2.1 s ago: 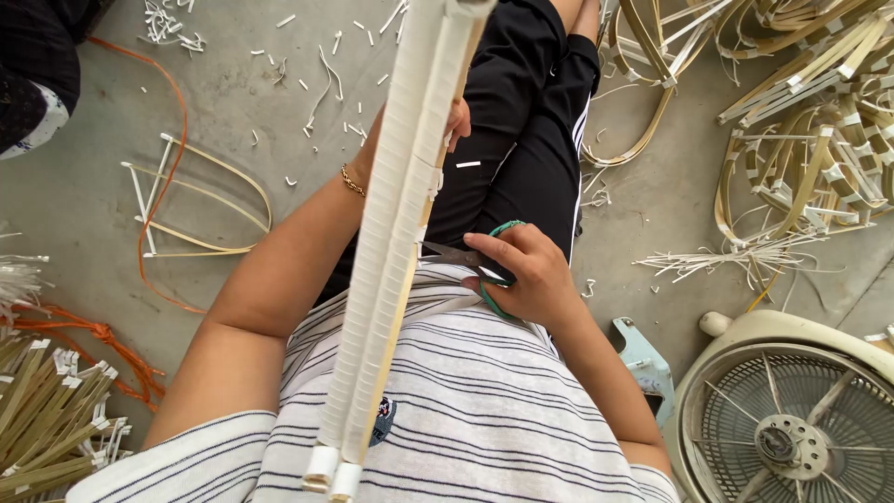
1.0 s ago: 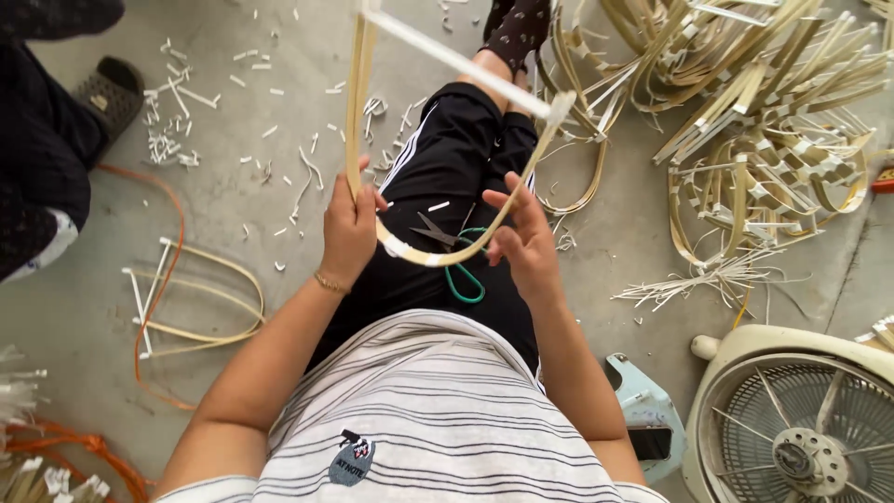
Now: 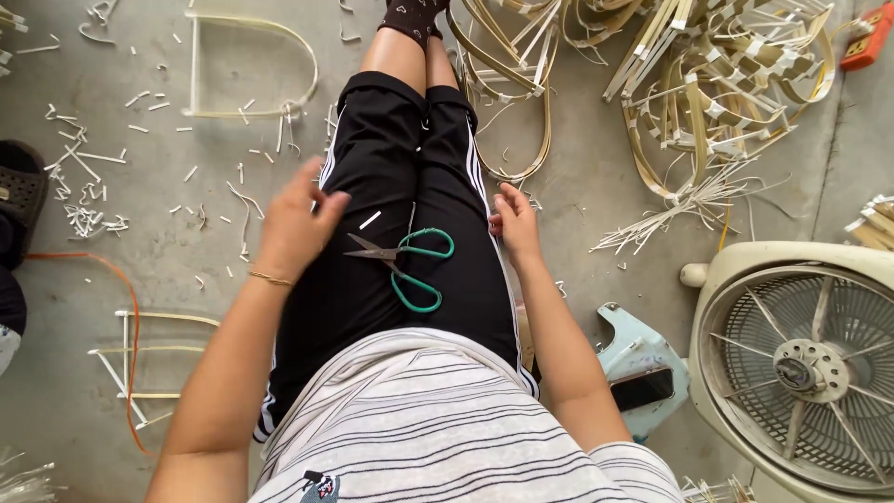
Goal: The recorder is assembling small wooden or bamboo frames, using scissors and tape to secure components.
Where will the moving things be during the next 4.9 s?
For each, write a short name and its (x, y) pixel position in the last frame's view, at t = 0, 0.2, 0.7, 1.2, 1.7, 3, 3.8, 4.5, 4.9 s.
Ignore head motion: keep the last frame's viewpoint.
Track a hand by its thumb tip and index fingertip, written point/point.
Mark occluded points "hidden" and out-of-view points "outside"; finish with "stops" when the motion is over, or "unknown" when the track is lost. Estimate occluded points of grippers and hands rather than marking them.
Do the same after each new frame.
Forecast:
U-shaped bamboo frame with white crossbar: (249, 67) (278, 77) stops
U-shaped bamboo frame with white crossbar: (511, 129) (511, 129) (524, 133) (521, 127) (398, 189) (417, 199) (484, 247) (383, 252) (380, 361)
left hand: (344, 198)/(318, 160) (393, 203)/(381, 177) (384, 193)/(374, 177) (385, 184)/(382, 177) (342, 202)/(352, 185) (340, 230)/(356, 228) (400, 223)/(396, 232) (344, 230)/(369, 226) (368, 279)/(372, 292)
right hand: (499, 198)/(502, 185) (499, 187)/(506, 175) (491, 182)/(496, 178) (591, 204)/(580, 196) (469, 315)/(459, 271) (520, 277)/(480, 236) (384, 295)/(377, 290) (395, 290)/(399, 292) (388, 324)/(368, 329)

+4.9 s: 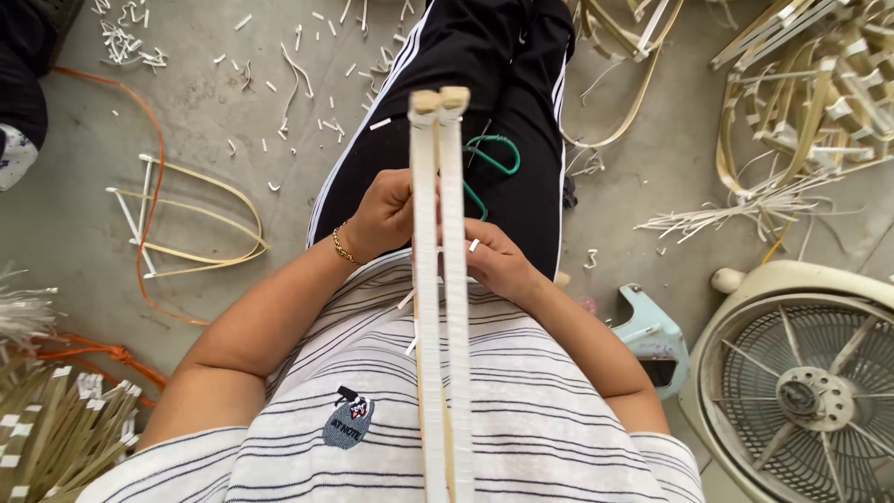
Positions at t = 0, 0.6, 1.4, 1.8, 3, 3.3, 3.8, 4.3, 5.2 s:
green-handled scissors: (478, 165) (478, 165) (478, 165) (478, 165) (478, 165) (478, 165) (456, 173) (458, 173) (468, 209)
U-shaped bamboo frame with white crossbar: (437, 279) (383, 269) (514, 310) (563, 304) (568, 255) (566, 219) (355, 126) (298, 160) (292, 173)
left hand: (435, 193)/(433, 210) (433, 173)/(435, 180) (481, 201)/(471, 203) (480, 208)/(480, 202) (485, 136)/(478, 121) (480, 149)/(465, 115) (365, 63)/(394, 37) (373, 85)/(415, 108) (382, 90)/(421, 121)
right hand: (452, 245)/(428, 245) (437, 251)/(438, 238) (415, 272)/(408, 265) (463, 253)/(461, 264) (472, 215)/(468, 226) (520, 183)/(521, 198) (463, 219)/(460, 163) (458, 200)/(465, 154) (460, 219)/(464, 179)

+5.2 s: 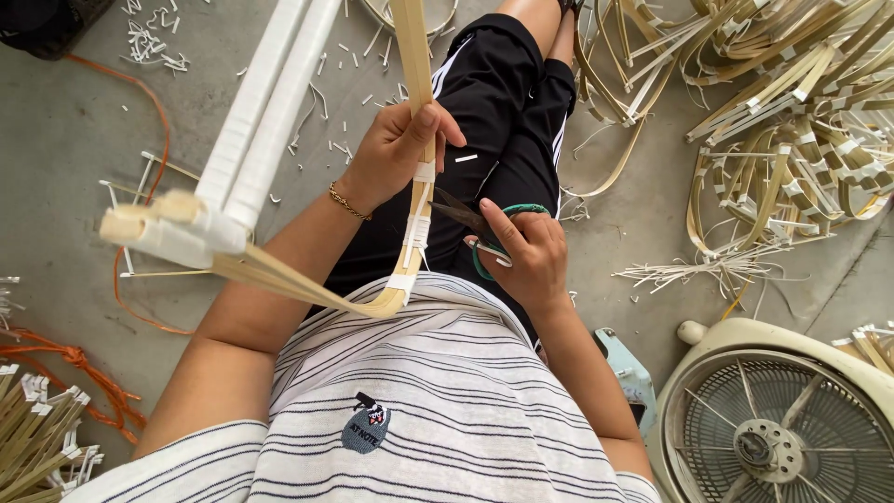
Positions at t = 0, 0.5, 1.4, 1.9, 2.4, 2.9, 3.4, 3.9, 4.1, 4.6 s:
green-handled scissors: (489, 231) (492, 248) (464, 298) (460, 293) (469, 230) (486, 226) stops
U-shaped bamboo frame with white crossbar: (328, 175) (310, 193) (355, 249) (357, 251) (489, 128) (483, 161) (447, 116) outside stops
U-shaped bamboo frame with white crossbar: (601, 140) (601, 140) (601, 140) (601, 140) (601, 140) (601, 140) (601, 140) (601, 140) (601, 140) (639, 146)
left hand: (431, 112)/(454, 146) (423, 110)/(435, 142) (420, 107)/(425, 130) (415, 106)/(424, 126) (408, 92)/(422, 85) (421, 142)/(419, 120) (388, 100)/(395, 104) (431, 144)/(412, 99) (466, 182)/(460, 130) (454, 188)/(455, 144)
right hand: (472, 240)/(484, 203) (472, 266)/(490, 216) (452, 322)/(452, 267) (442, 315)/(446, 265) (473, 264)/(479, 222) (548, 229)/(548, 195) (545, 240)/(546, 208) (572, 192)/(590, 179) (553, 195)/(579, 179) (522, 220)/(533, 208)

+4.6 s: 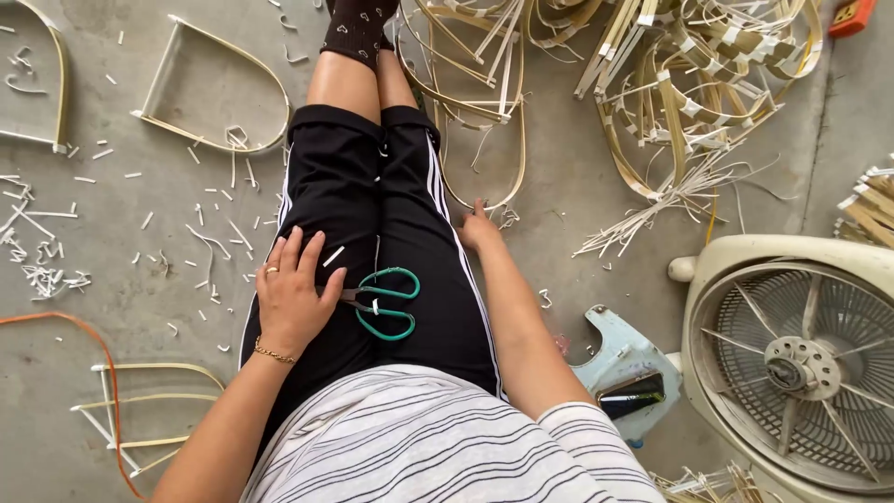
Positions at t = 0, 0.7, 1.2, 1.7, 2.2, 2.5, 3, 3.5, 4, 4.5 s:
U-shaped bamboo frame with white crossbar: (482, 151) (304, 385) outside hidden outside outside outside outside outside outside
left hand: (340, 272)/(318, 234) (257, 222)/(301, 242) (237, 304)/(284, 313) (262, 315)/(272, 283) (266, 298)/(270, 283) (316, 332)/(318, 295) (341, 333)/(348, 302) (341, 320)/(339, 302) (334, 314)/(344, 287) (340, 348)/(351, 320)
right hand: (457, 231)/(463, 213) (385, 361)/(376, 347) (470, 286)/(454, 266) (417, 368)/(422, 325) (386, 277)/(370, 272) (341, 320)/(334, 314) (353, 316)/(363, 316) (336, 307)/(336, 322) (350, 329)/(339, 300) (352, 334)/(354, 327)

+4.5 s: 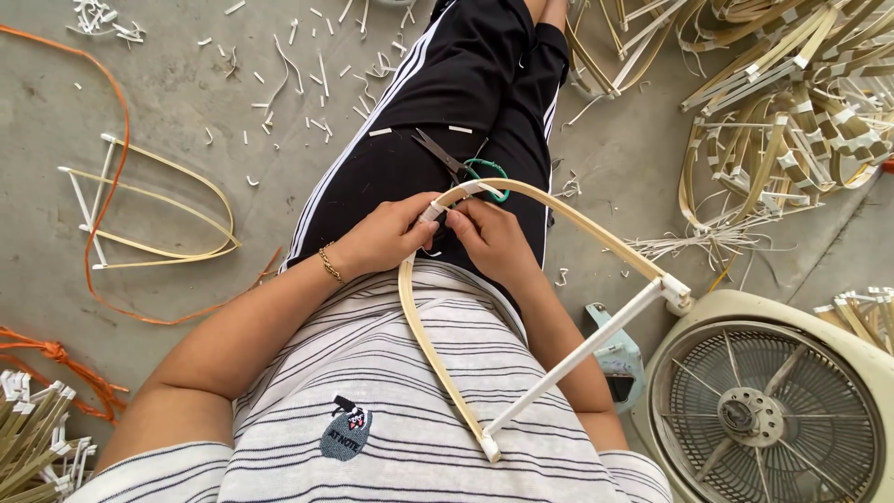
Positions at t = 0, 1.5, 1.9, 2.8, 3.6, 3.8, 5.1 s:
green-handled scissors: (461, 168) (461, 168) (461, 168) (473, 215) (498, 201) (489, 195) (499, 206)
U-shaped bamboo frame with white crossbar: (524, 293) (559, 316) (554, 333) (511, 218) (528, 196) (535, 198) (478, 118)
left hand: (433, 225)/(451, 204) (453, 240)/(468, 218) (462, 238)/(464, 236) (434, 207)/(453, 180) (432, 210)/(448, 191) (435, 212)/(449, 194) (437, 200)/(445, 194)
right hand: (452, 216)/(452, 212) (478, 230)/(478, 248) (477, 201)/(458, 217) (461, 239)/(474, 192) (473, 218)/(495, 181) (474, 204)/(493, 171) (475, 208)/(498, 178)

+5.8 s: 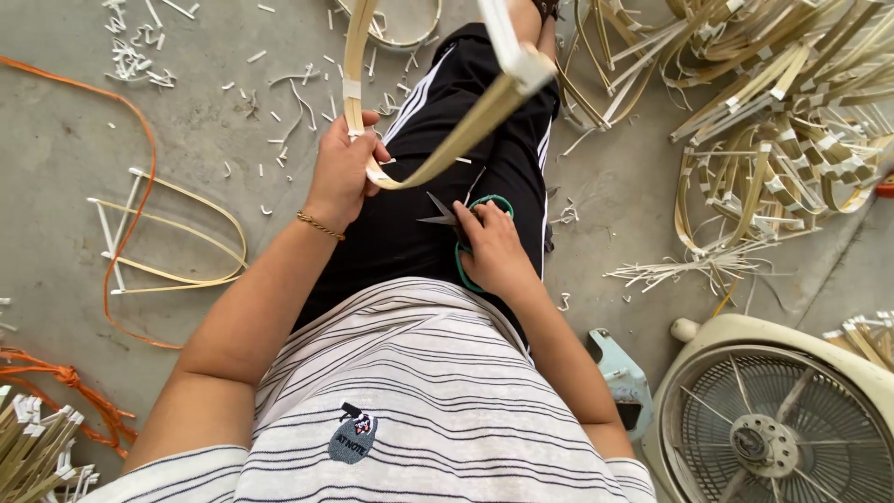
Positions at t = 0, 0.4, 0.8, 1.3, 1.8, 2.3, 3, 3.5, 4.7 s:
green-handled scissors: (468, 226) (449, 221) stops
U-shaped bamboo frame with white crossbar: (433, 84) (465, 90) (494, 132) (390, 37) outside outside outside outside hidden
U-shaped bamboo frame with white crossbar: hidden hidden (619, 66) (619, 66) (619, 66) (628, 40) (568, 170) (562, 162) (646, 255)
left hand: (374, 139)/(379, 122) (400, 159)/(378, 148) (429, 183)/(420, 157) (360, 81)/(358, 79) (463, 136)/(455, 72) (468, 119)/(459, 58) (489, 132)/(483, 94) (471, 128)/(476, 129) (472, 190)/(495, 172)
right hand: (463, 253)/(458, 202) (471, 240)/(474, 182) (543, 188)/(538, 168) (541, 214)/(551, 179) (563, 143)/(567, 134) (571, 87)/(588, 64) (530, 271)/(555, 245) (557, 294)/(588, 229) (568, 227)/(580, 193)

